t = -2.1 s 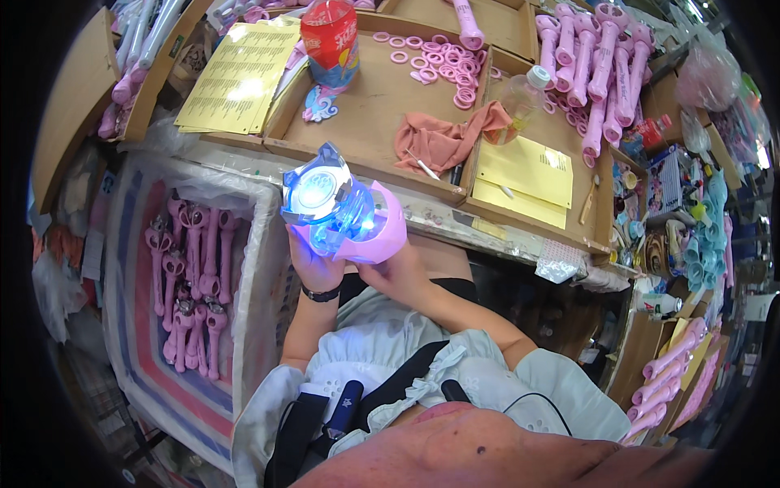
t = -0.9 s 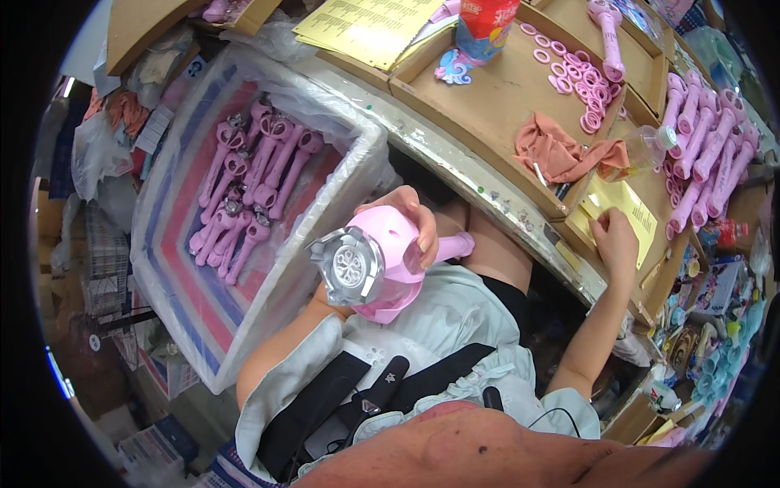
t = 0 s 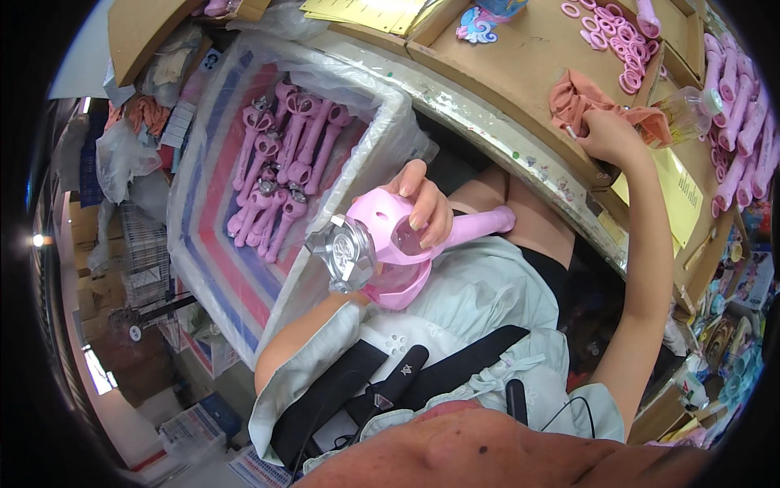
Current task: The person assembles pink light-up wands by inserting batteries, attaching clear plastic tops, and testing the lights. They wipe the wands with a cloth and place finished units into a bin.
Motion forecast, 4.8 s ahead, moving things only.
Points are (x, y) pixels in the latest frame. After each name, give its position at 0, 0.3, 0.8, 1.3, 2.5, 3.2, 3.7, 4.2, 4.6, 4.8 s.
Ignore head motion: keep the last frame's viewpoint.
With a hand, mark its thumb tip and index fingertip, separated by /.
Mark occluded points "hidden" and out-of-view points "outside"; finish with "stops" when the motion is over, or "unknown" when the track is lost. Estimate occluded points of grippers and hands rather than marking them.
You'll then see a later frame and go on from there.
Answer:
pink light-up wand with silver crown: (408, 239) (409, 242) (427, 246) (477, 263) (487, 280) (486, 281) stops
small white-handled metal tool: (572, 133) (578, 130) (502, 243) (538, 269) (549, 286) (549, 289) (544, 294) (543, 299) stops
left hand: (371, 208)/(394, 200) (367, 206)/(382, 200) (390, 215)/(432, 200) (442, 240)/(493, 235) (447, 271)/(503, 253) (444, 262)/(510, 250) (439, 267)/(505, 258) stops
right hand: (577, 140)/(591, 135) (584, 138)/(592, 131) (533, 259)/(530, 250) (557, 287)/(557, 275) (555, 297)/(555, 282) (542, 299)/(563, 289) (537, 309)/(557, 290) (537, 313)/(551, 300) (531, 320)/(548, 302) (530, 315)/(554, 298)

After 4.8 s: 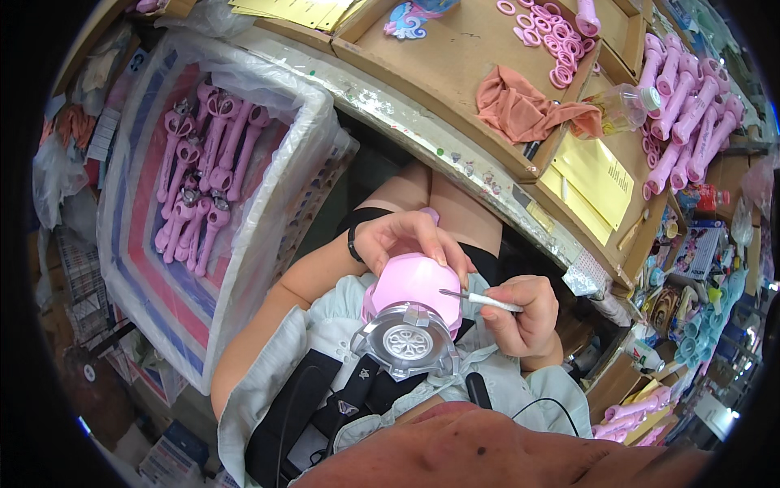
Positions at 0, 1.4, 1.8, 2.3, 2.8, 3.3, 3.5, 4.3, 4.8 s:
pink light-up wand with silver crown: (416, 287) (439, 160) (463, 157) (471, 124) (487, 112) (411, 110) (388, 102) (399, 115) (403, 116)
small white-handled metal tool: (480, 299) (518, 122) (534, 137) (552, 158) (570, 178) (529, 185) (475, 182) (464, 194) (462, 194)
left hand: (370, 278)/(436, 264) (360, 118)/(431, 94) (469, 244)/(416, 107) (502, 158)/(434, 72) (498, 149)/(463, 57) (434, 100)/(384, 28) (342, 43)/(335, 21) (322, 78)/(357, 42) (334, 73)/(360, 43)
right hand: (469, 311)/(491, 293) (438, 193)/(514, 132) (451, 187)/(512, 130) (529, 151)/(518, 101) (557, 188)/(584, 164) (524, 194)/(536, 184) (473, 202)/(482, 180) (431, 241)/(459, 195) (428, 244)/(457, 197)

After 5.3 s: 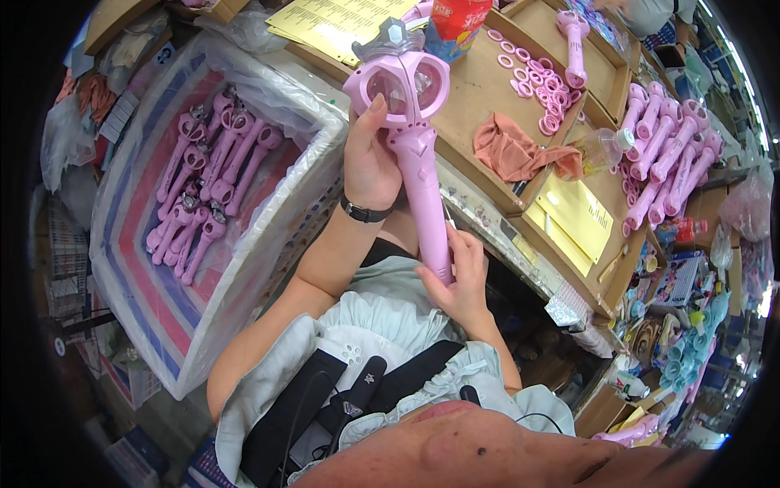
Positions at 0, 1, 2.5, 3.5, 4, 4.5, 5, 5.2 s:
pink light-up wand with silver crown: (413, 146) (413, 146) (447, 186) (444, 186) (399, 150) (422, 151) (411, 157) (419, 156)
small white-handled metal tool: (451, 223) (494, 214) (500, 220) (486, 220) hidden hidden hidden hidden
left hand: (380, 102)/(385, 81) (416, 120)/(379, 77) (466, 212)/(428, 145) (454, 209)/(424, 144) (347, 121)/(343, 67) (437, 172)/(436, 145) (339, 118)/(419, 99) (381, 146)/(435, 132)
right hand: (421, 270)/(448, 225) (494, 233)/(506, 220) (506, 226)/(503, 222) (506, 222)/(481, 237) (402, 269)/(413, 234) (409, 260)/(425, 231) (406, 272)/(420, 242) (406, 270)/(420, 240)

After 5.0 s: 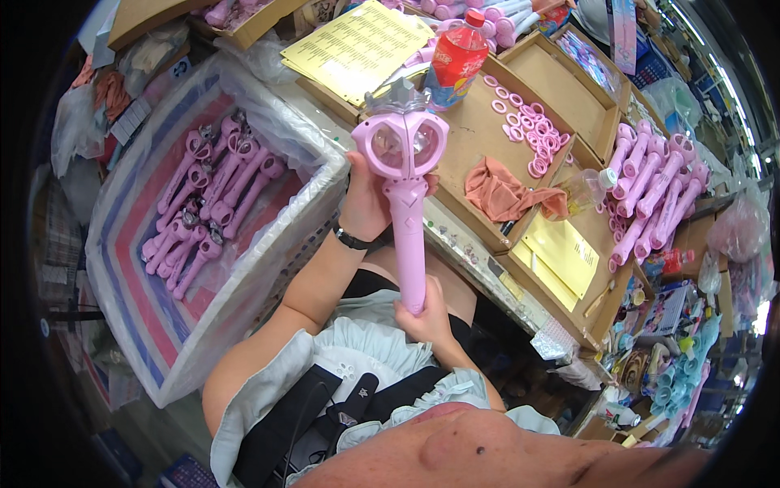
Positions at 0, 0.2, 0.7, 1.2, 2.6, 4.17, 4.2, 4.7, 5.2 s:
pink light-up wand with silver crown: (406, 195) (414, 195) (414, 195) (416, 200) (413, 200) (433, 194) (434, 196) (430, 222) (434, 215)
small white-handled metal tool: hidden hidden hidden hidden hidden (505, 242) (509, 242) (500, 212) (520, 272)
left hand: (344, 155)/(416, 142) (380, 183)/(429, 174) (367, 164)/(423, 160) (365, 158)/(419, 146) (351, 151)/(418, 146) (440, 220)/(412, 161) (441, 225)/(413, 164) (434, 239)/(436, 182) (441, 237)/(417, 179)
right hand: (396, 304)/(411, 276) (397, 302)/(411, 275) (398, 303)/(412, 275) (400, 306)/(417, 278) (401, 309)/(417, 278) (467, 261)/(481, 238) (471, 259)/(489, 235) (456, 249)/(485, 207) (452, 273)/(504, 251)

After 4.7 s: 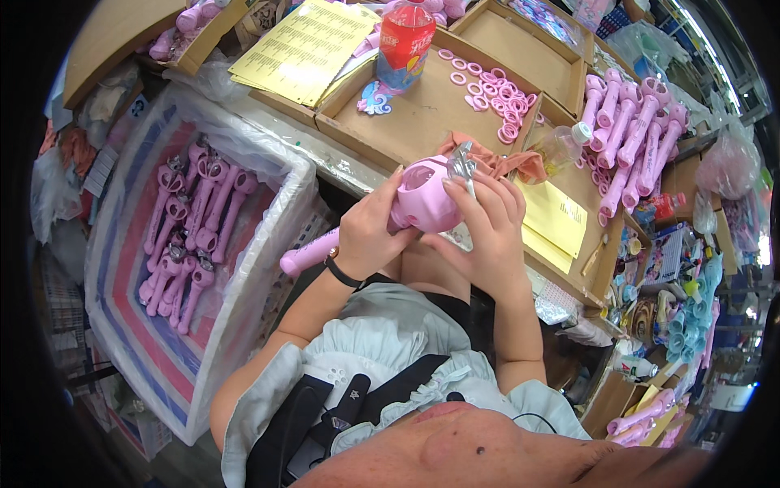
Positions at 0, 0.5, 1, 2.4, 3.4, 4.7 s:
pink light-up wand with silver crown: (402, 210) (405, 202) (380, 199) (371, 200) (400, 274) (404, 284)
small white-handled metal tool: (470, 188) (503, 246) hidden (443, 255) (461, 280) (468, 281)
left hand: (412, 225)/(401, 169) (418, 223)/(381, 170) (302, 183)/(364, 142) (303, 173)/(367, 149) (392, 323)/(395, 277) (394, 334)/(394, 281)
right hand: (433, 233)/(454, 186) (434, 258)/(483, 227) (401, 292)/(404, 265) (438, 264)/(442, 240) (479, 277)/(456, 296) (459, 290)/(461, 277)

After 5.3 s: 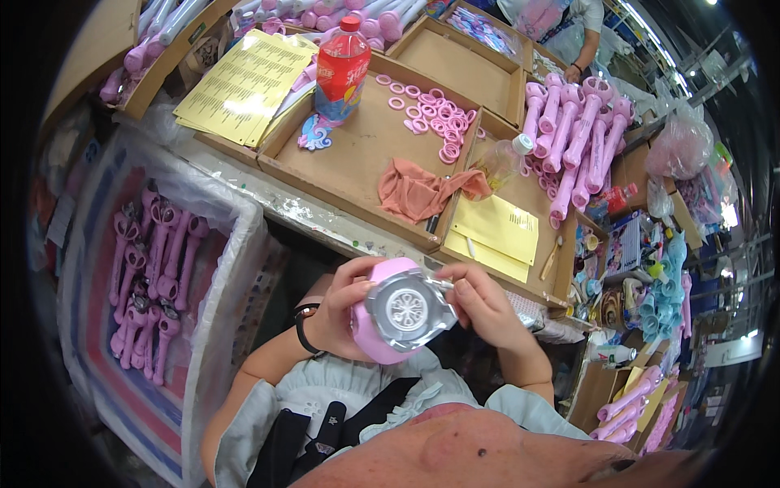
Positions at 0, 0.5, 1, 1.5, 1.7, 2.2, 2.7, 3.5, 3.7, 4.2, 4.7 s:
pink light-up wand with silver crown: (388, 307) (402, 307) (399, 345) (403, 339) (401, 339) (400, 338) (398, 330) (309, 223) (326, 228) (318, 241) (303, 239)
small white-handled metal tool: hidden hidden (448, 332) (450, 330) (440, 329) (453, 326) (458, 323) (493, 261) (499, 249) stops
left hand: (398, 354)/(378, 286) (411, 350)/(393, 282) (364, 365)/(384, 313) (382, 366)/(391, 316) (375, 364)/(387, 311) (375, 363)/(389, 309) (367, 367)/(367, 313) (260, 163)/(333, 146) (262, 180)/(333, 166) (255, 202)/(318, 180) (248, 197)/(309, 177)
right hand: (455, 281)/(437, 286) (455, 289)/(452, 271) (443, 341)/(446, 324) (450, 336)/(444, 322) (444, 344)/(439, 315) (466, 329)/(479, 292) (461, 330)/(474, 307) (473, 218)/(476, 203) (370, 183)/(385, 141) (356, 182)/(361, 151) (344, 174)/(344, 163)

